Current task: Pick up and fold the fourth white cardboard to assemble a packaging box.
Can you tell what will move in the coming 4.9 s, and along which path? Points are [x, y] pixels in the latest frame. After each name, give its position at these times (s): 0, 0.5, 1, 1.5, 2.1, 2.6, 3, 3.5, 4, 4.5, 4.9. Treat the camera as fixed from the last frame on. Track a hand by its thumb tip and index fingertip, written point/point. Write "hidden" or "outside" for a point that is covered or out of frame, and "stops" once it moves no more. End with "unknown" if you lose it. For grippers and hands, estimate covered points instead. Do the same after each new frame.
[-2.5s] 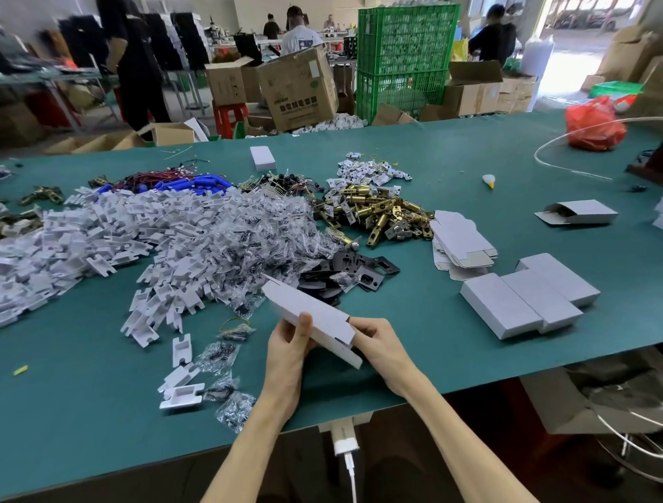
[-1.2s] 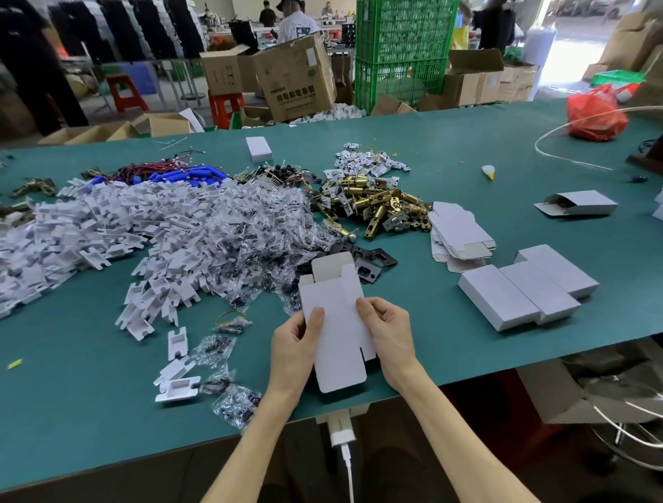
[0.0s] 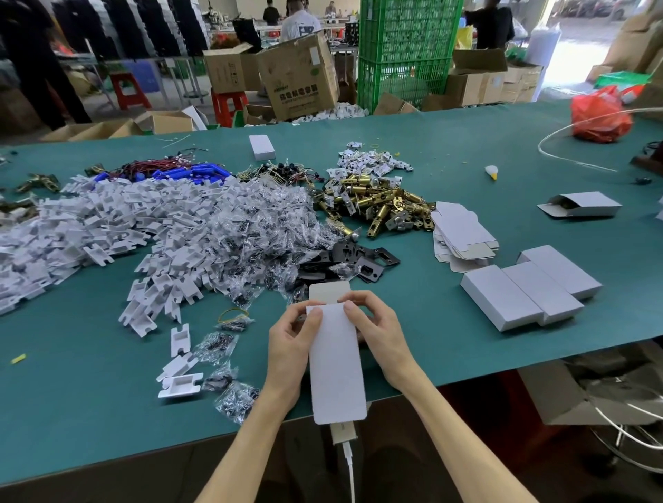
white cardboard box: [336, 355] [341, 362] [347, 362] [347, 362] [351, 372] stops
left hand: [321, 308]/[323, 307] [321, 313]/[327, 313] [323, 313]/[333, 310] [325, 312]/[323, 297] [320, 307]/[324, 327] [327, 316]/[326, 325] [329, 316]/[323, 331] [329, 319]/[338, 311] [326, 317]/[340, 310] [335, 311]/[339, 315] [333, 312]/[339, 315]
right hand: [345, 305]/[341, 302] [346, 308]/[345, 314] [349, 307]/[341, 306] [346, 307]/[352, 292] [341, 312]/[339, 313] [335, 318]/[337, 308] [334, 318]/[336, 308] [349, 318]/[337, 307] [343, 321]/[337, 302] stops

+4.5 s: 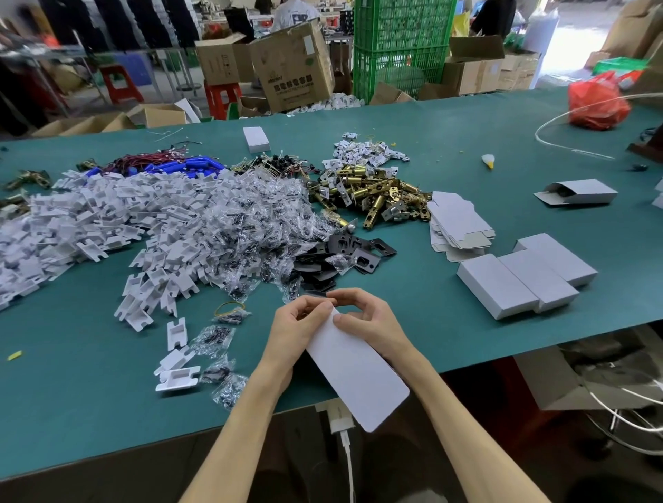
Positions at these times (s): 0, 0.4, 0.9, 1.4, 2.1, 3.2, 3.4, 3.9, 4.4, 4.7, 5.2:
white cardboard box: [353, 363] [353, 363] [353, 363] [354, 363] [351, 354] [345, 355] [345, 359] [348, 354] [352, 356] [332, 345] [335, 285]
left hand: [331, 302]/[335, 306] [329, 303]/[335, 306] [328, 304]/[334, 306] [328, 305]/[333, 306] [329, 307]/[330, 298] [324, 308]/[325, 302] [322, 310]/[326, 307] [313, 303]/[327, 301] [318, 310]/[321, 310] [296, 301]/[304, 307] [314, 311]/[303, 282]
right hand: [334, 315]/[330, 296] [335, 315]/[331, 297] [338, 315]/[331, 296] [339, 315]/[330, 295] [343, 307]/[336, 293] [338, 306]/[340, 297] [336, 306]/[339, 303] [343, 302]/[346, 300] [344, 300]/[349, 304] [345, 302]/[331, 284] [336, 307]/[335, 290]

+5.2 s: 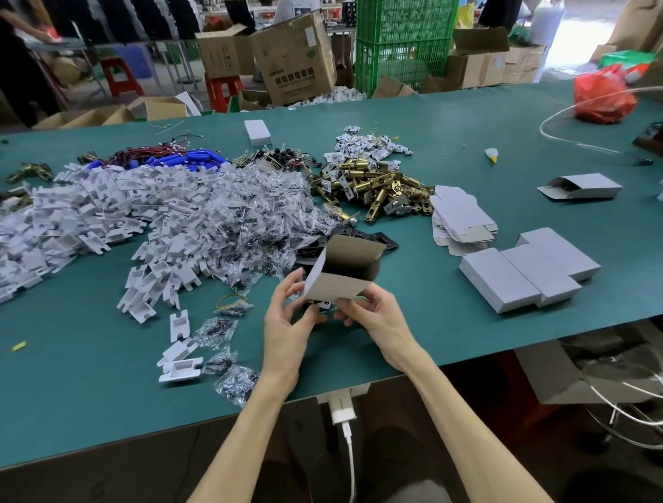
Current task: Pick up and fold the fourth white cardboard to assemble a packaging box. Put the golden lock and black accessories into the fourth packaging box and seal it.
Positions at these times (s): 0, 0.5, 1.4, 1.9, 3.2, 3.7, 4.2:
white cardboard box: [338, 278] [318, 277] [324, 285] stops
golden lock latch: hidden hidden hidden [387, 202] [333, 212] [321, 249] hidden
left hand: [317, 303]/[306, 275] [313, 291]/[311, 292] [311, 289]/[315, 288] [311, 288]/[313, 286] [316, 288]/[317, 281] stops
right hand: [338, 300]/[337, 282] [331, 297]/[331, 285] [358, 221]/[364, 214] [379, 206]/[377, 205] [357, 191]/[350, 196] [326, 222]/[324, 222] [324, 262]/[332, 265]

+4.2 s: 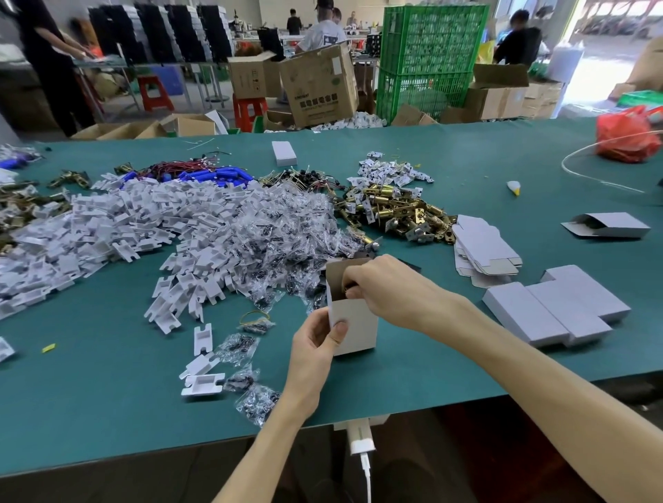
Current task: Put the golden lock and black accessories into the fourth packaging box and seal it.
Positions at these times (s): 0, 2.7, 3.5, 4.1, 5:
white cardboard box: [352, 314] [339, 315] [348, 313] [337, 310] [336, 313]
white plastic strike box: [203, 385] [305, 268] hidden hidden hidden
left hand: [344, 316]/[342, 308] [327, 313]/[327, 306] [338, 316]/[335, 309] [324, 314]/[326, 313] [321, 312]/[324, 315]
right hand: [351, 286]/[359, 291] [303, 271]/[301, 259] [352, 274]/[352, 281] [369, 296]/[364, 274] [368, 270]/[369, 277]

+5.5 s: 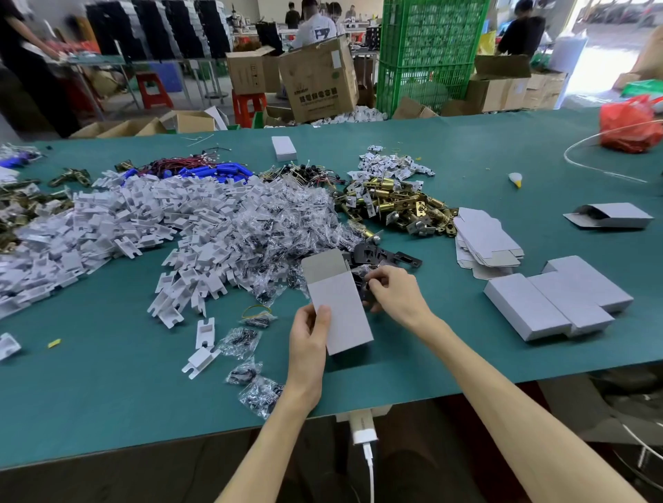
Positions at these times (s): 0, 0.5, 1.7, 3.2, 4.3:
white cardboard box: [340, 307] [348, 310] stops
black strike plate: [371, 285] [381, 274] hidden hidden hidden
small clear bag of screws: hidden hidden hidden [283, 258] [351, 280]
left hand: [326, 305]/[327, 309] [337, 308]/[335, 306] [340, 311]/[342, 306] [337, 319]/[342, 311] [340, 309]/[339, 306]
right hand: [376, 281]/[368, 281] [378, 277]/[382, 279] [335, 285]/[360, 295] [283, 253]/[279, 253] [361, 266]/[347, 275]

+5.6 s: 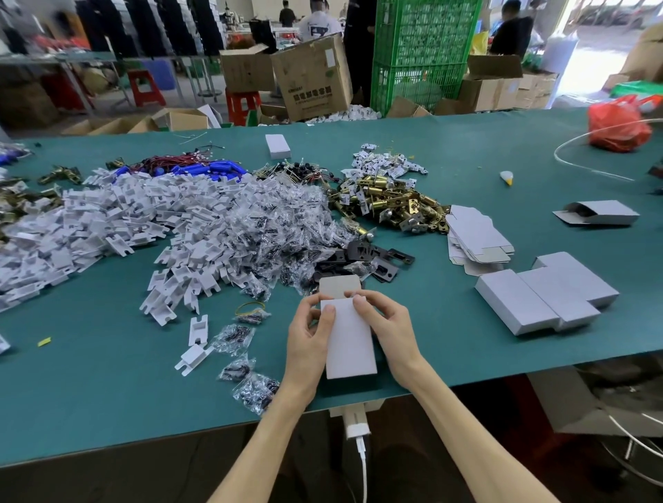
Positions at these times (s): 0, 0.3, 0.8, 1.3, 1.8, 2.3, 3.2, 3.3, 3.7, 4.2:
white cardboard box: [347, 334] [349, 336] [348, 336] [349, 338] [349, 344] [350, 345] [349, 360] stops
left hand: [333, 302]/[332, 298] [332, 304]/[333, 301] [333, 305]/[334, 298] [335, 304]/[336, 301] [331, 306]/[332, 312] [333, 305]/[322, 294] [330, 307]/[333, 312] [332, 309]/[333, 312] [336, 310]/[330, 323] [335, 310]/[327, 323]
right hand: [355, 297]/[349, 295] [355, 299]/[353, 288] [354, 299]/[350, 297] [356, 299]/[352, 303] [355, 303]/[351, 311] [353, 303]/[362, 283] [341, 312]/[345, 309] [342, 312]/[345, 305] [344, 311]/[347, 306] [353, 318]/[347, 301]

